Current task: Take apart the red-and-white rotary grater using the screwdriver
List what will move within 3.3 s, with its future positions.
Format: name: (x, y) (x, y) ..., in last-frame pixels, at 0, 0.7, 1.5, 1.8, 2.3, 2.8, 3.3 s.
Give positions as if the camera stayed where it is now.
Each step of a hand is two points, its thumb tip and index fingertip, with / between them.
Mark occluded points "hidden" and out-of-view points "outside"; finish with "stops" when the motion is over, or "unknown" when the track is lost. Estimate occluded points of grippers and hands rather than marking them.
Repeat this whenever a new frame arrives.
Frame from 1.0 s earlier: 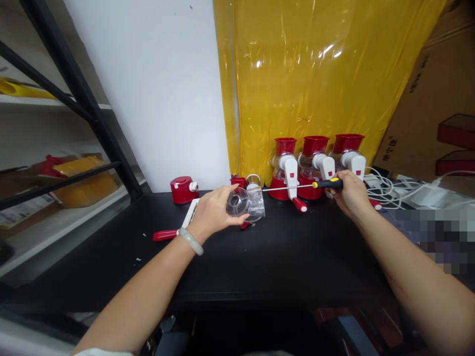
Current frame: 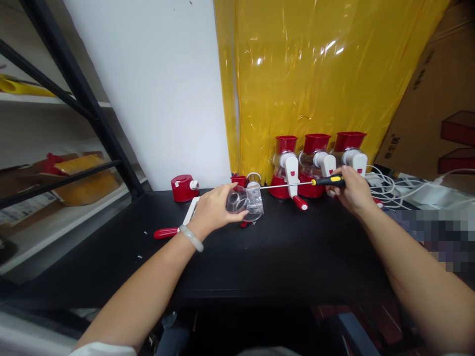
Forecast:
right hand: (341, 165)/(334, 174) (334, 169)/(333, 175) (340, 177)/(339, 172) (335, 173)/(335, 174) (332, 174)/(333, 175) unknown

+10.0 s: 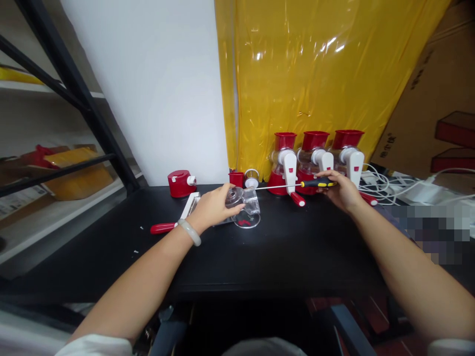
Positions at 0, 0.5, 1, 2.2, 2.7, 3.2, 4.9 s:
clear plastic grater housing: (242, 207) (243, 207) (242, 206) (244, 206) (245, 204) (244, 201) (235, 184)
left hand: (243, 205)/(235, 190) (242, 206)/(235, 190) (242, 205)/(235, 190) (243, 206)/(236, 190) (243, 209)/(237, 187) (241, 207)/(235, 182) (237, 193)/(218, 173)

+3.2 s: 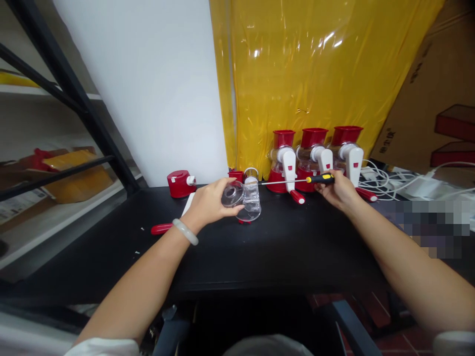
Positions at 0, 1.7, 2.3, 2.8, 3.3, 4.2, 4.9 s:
clear plastic grater housing: (243, 200) (233, 183) (233, 183) (233, 183) (233, 183) (230, 194) (233, 201)
black and yellow screwdriver: (304, 180) hidden (297, 190) (297, 191) (297, 191) (304, 183) (297, 184)
small silver screw: hidden hidden (250, 205) (257, 224) stops
left hand: (240, 206)/(234, 181) (236, 192)/(217, 173) (252, 209)/(249, 207) (248, 208)/(248, 210) (236, 195)/(213, 168) (233, 204)/(230, 172) (232, 212)/(240, 183)

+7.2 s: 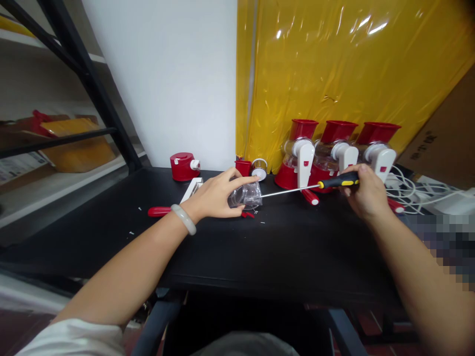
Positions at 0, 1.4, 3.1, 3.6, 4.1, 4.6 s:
clear plastic grater housing: (245, 196) (245, 204) (250, 205) stops
left hand: (241, 206)/(257, 180) (249, 205)/(259, 180) (256, 206)/(256, 185) stops

